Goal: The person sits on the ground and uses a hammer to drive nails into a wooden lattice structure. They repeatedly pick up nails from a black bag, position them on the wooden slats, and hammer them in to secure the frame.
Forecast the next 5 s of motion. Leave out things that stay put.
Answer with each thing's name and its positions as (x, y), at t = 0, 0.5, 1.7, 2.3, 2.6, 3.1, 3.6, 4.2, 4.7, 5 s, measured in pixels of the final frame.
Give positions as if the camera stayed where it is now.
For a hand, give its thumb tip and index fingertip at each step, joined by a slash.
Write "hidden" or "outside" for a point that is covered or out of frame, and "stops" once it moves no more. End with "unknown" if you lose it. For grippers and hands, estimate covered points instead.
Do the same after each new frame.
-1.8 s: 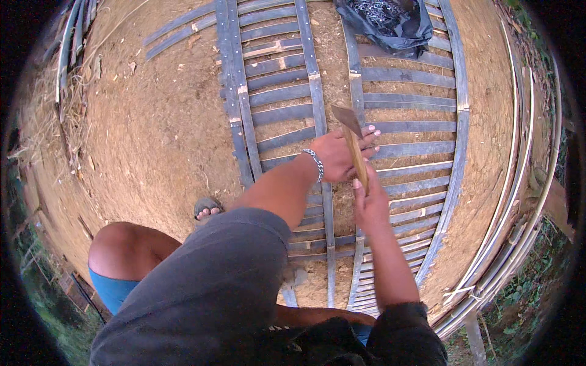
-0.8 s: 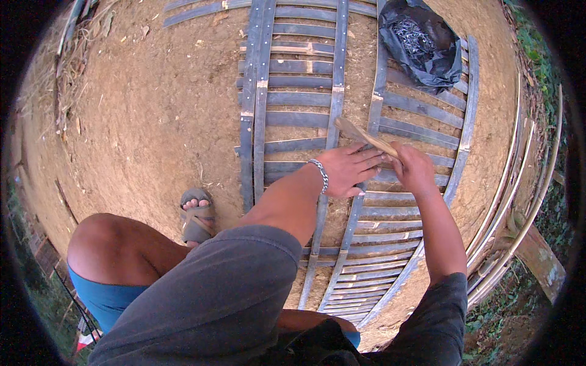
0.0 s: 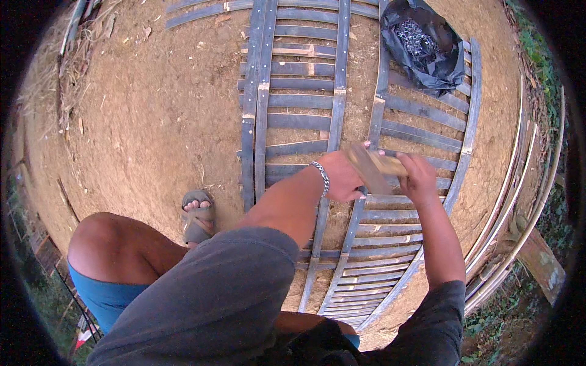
wooden-handled hatchet: (379, 165) (381, 172) (378, 201) (369, 199) (368, 198) (372, 203) (361, 181) (369, 144) (370, 141) (376, 163)
left hand: (360, 197)/(379, 173) (361, 198)/(381, 176) (360, 190)/(378, 172) (308, 129)/(315, 111) (309, 127)/(315, 110) (360, 184)/(378, 170) (361, 192)/(379, 170) stops
right hand: (399, 171)/(398, 150) (400, 172)/(398, 153) (342, 203)/(350, 201) (333, 202)/(342, 200) (332, 201)/(341, 200) (335, 205)/(347, 200) (396, 201)/(394, 180) (412, 153)/(403, 137) (413, 153)/(405, 136) (393, 190)/(394, 171)

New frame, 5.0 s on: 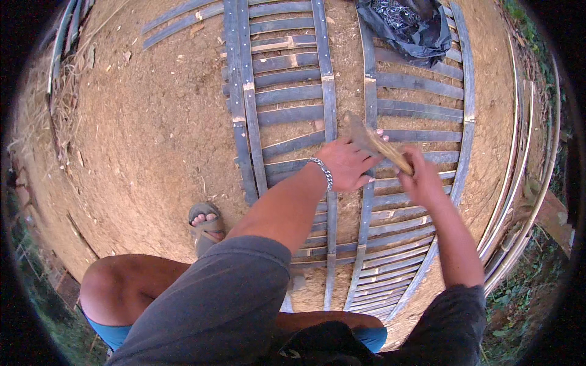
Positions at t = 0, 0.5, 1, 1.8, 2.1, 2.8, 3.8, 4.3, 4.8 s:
wooden-handled hatchet: (379, 145) (364, 132) (372, 134) (377, 141) (383, 139) (399, 188) (381, 196) stops
left hand: (370, 180)/(380, 154) (370, 182)/(379, 153) (370, 182)/(381, 154) (370, 182)/(379, 153) (369, 185)/(381, 155) (371, 178)/(384, 152) (298, 118)/(300, 100) (297, 118)/(298, 101) (365, 62)/(373, 39)
right hand: (401, 171)/(399, 151) (390, 158)/(387, 138) (393, 158)/(391, 138) (397, 159)/(393, 137) (403, 155)/(399, 133) (376, 196)/(378, 191) (356, 199)/(358, 196) stops

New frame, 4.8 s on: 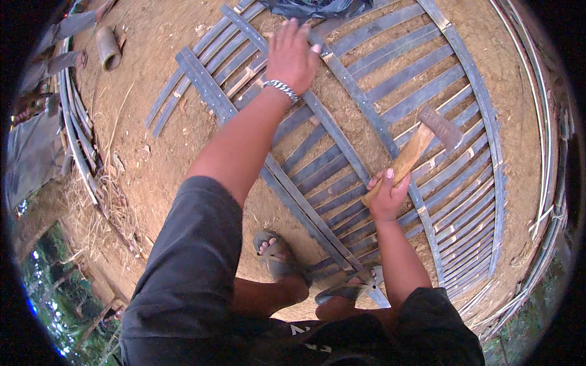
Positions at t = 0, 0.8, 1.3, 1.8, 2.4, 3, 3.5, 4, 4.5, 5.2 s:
wooden-handled hatchet: (412, 152) (419, 97) (380, 140) (355, 100) (353, 99) (353, 99) (351, 99) (350, 101) (353, 104) (357, 155)
left hand: (315, 47)/(306, 24) (329, 59)/(323, 36) (329, 60)/(323, 39) (319, 56)/(315, 35) (301, 131)/(294, 115) (300, 131)/(293, 117) (301, 130)/(294, 114) (299, 126)/(293, 112) (326, 53)/(319, 30) (329, 57)/(323, 37)
right hand: (391, 169)/(391, 166) (406, 136)/(408, 133) (395, 160)/(395, 141) (332, 129)/(347, 123) (330, 127)/(344, 121) (329, 127)/(343, 122) (327, 127)/(340, 125) (327, 128)/(341, 124) (329, 130)/(342, 127) (394, 165)/(378, 141)

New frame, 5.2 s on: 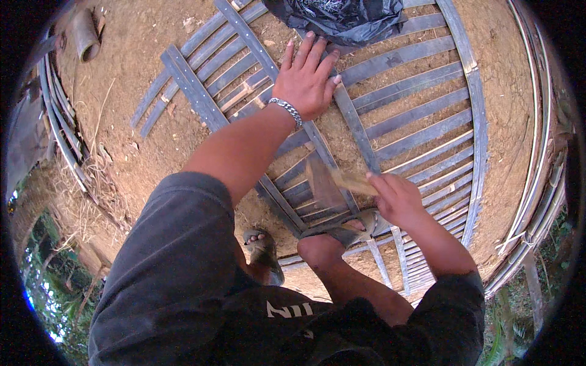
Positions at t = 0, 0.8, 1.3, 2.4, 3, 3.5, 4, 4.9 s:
wooden-handled hatchet: (346, 181) (348, 159) (348, 144) (355, 188) (352, 149) (385, 165) (439, 224) (328, 100)
left hand: (337, 77)/(335, 51) (337, 81)/(336, 55) (336, 82)/(338, 56) (334, 77)/(338, 52) (336, 78)/(338, 52) (337, 76)/(341, 51) (309, 140)/(304, 124) (288, 152)/(286, 135)
right hand: (378, 195)/(368, 174) (391, 157)/(373, 148) (393, 147)/(373, 139) (387, 150)/(381, 143) (392, 147)/(385, 140) (417, 165)/(412, 153) (420, 244)/(422, 241) (322, 132)/(326, 122)

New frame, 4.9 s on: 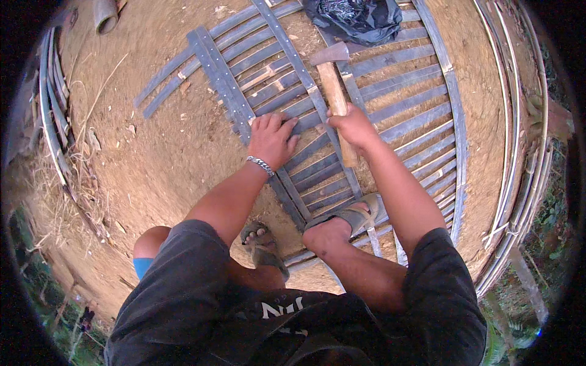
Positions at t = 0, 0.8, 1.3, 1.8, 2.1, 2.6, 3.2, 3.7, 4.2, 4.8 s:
wooden-handled hatchet: (333, 93) (339, 93) (343, 95) (375, 113) (394, 117) (401, 122) (398, 118) stops
left hand: (295, 138)/(296, 120) (299, 137)/(299, 120) (300, 136)/(300, 119) (298, 137)/(298, 122) (296, 137)/(293, 122) (337, 15)/(335, 7) outside outside (315, 168)/(303, 171) (316, 128)/(313, 123)
right hand: (328, 121)/(330, 114) (331, 115)/(330, 107) (337, 118)/(334, 110) (376, 145)/(374, 133) (389, 144)/(393, 138) (381, 136)/(385, 132) stops

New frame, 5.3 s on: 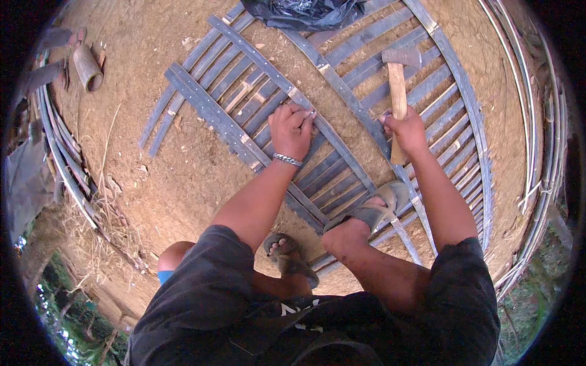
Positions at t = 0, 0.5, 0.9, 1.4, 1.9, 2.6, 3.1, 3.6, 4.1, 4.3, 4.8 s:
wooden-handled hatchet: (398, 95) (377, 120) (369, 123) (450, 124) (385, 140) (356, 131) (355, 129) (386, 118) (363, 137) (351, 135) (376, 133)
left hand: (313, 116)/(309, 114) (313, 119)/(311, 114) (312, 122)/(309, 118) (314, 118)/(312, 113) (316, 123)/(312, 119) (313, 123)/(309, 118) (315, 120)/(311, 118) (292, 99)/(288, 93) (309, 53)/(293, 29) stops
right hand: (382, 118)/(390, 115) (379, 143)/(385, 135) (374, 151)/(378, 142) (443, 150)/(446, 149) (394, 158)/(395, 141) (376, 151)/(372, 132) (374, 147)/(370, 129) (391, 141)/(393, 126) (377, 158)/(374, 137) (374, 155)/(366, 132) (374, 147)/(371, 131)

